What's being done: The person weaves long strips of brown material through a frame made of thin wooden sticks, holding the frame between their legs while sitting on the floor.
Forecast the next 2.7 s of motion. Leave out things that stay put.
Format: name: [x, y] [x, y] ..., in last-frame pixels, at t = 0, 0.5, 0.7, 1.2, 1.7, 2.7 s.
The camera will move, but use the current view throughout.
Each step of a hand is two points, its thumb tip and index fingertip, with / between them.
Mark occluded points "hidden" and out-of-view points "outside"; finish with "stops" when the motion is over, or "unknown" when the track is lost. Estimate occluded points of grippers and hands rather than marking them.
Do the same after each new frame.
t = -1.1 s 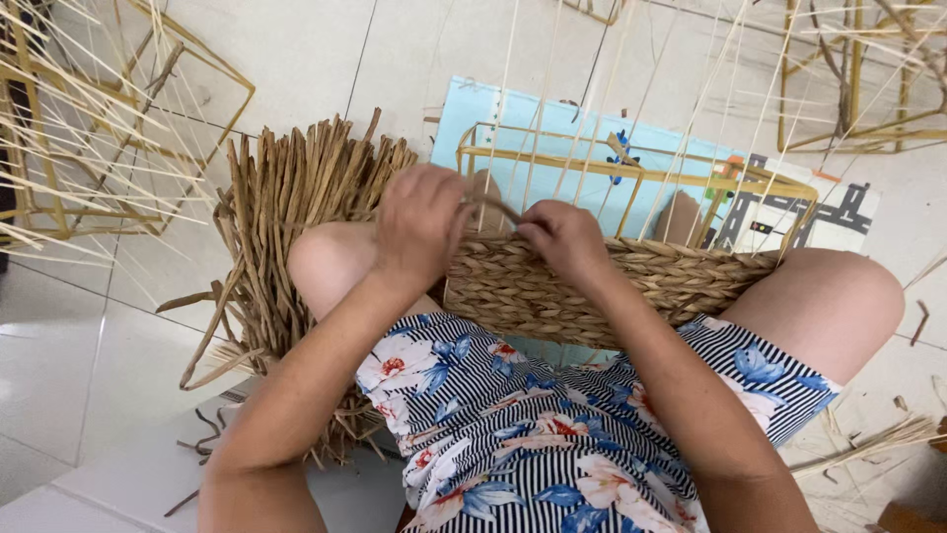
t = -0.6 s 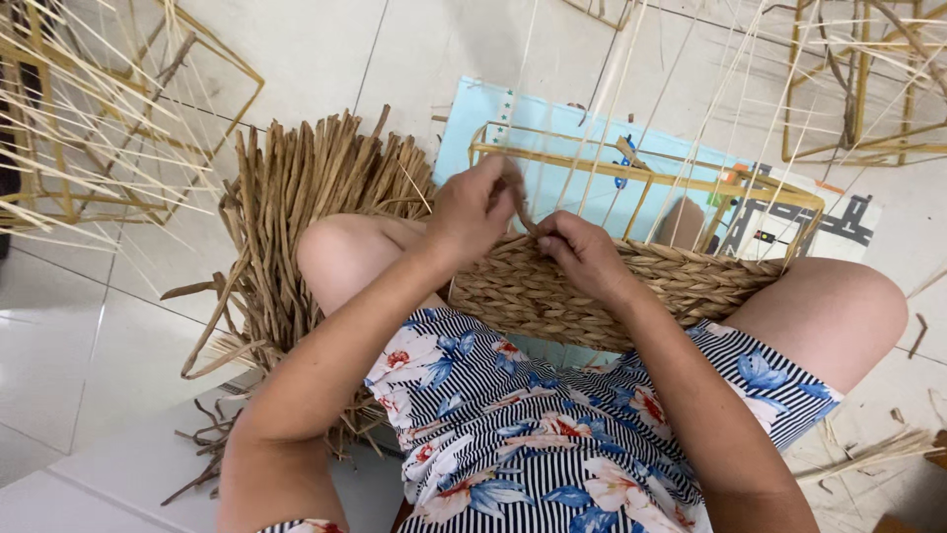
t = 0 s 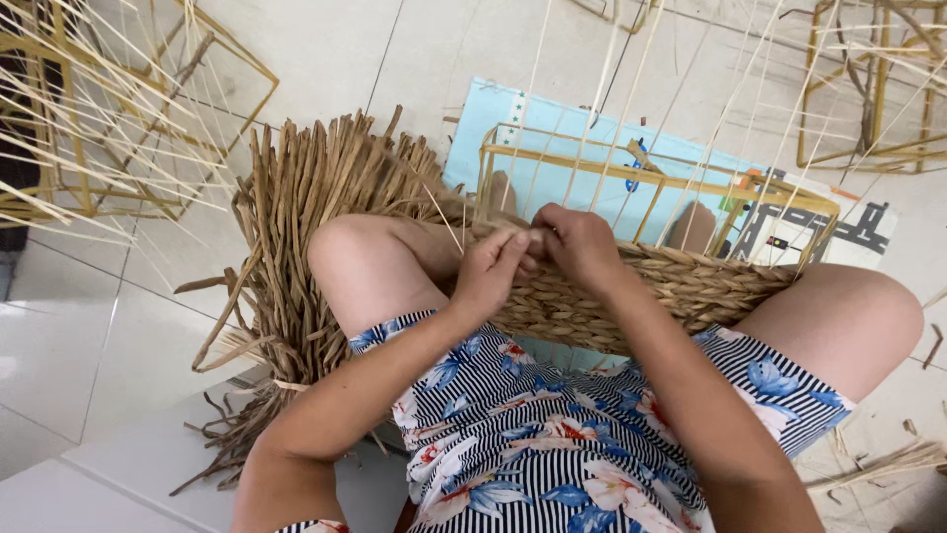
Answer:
partly woven basket on yellow frame: [633, 266] [632, 272] [630, 273] [632, 277] [632, 273] [668, 278]
long thin brown weaving strip: [496, 219] [529, 237] [526, 235] [488, 115] [516, 234] [527, 216]
left hand: [523, 240]/[538, 241] [509, 243]/[512, 236] [499, 217]/[496, 174] [516, 223]/[522, 204] [495, 233]/[505, 205] [266, 181]/[265, 175]
right hand: [543, 232]/[539, 225] [546, 224]/[542, 220] [549, 223]/[560, 220] [535, 237]/[538, 232] [527, 243]/[518, 229] [644, 283]/[638, 277]

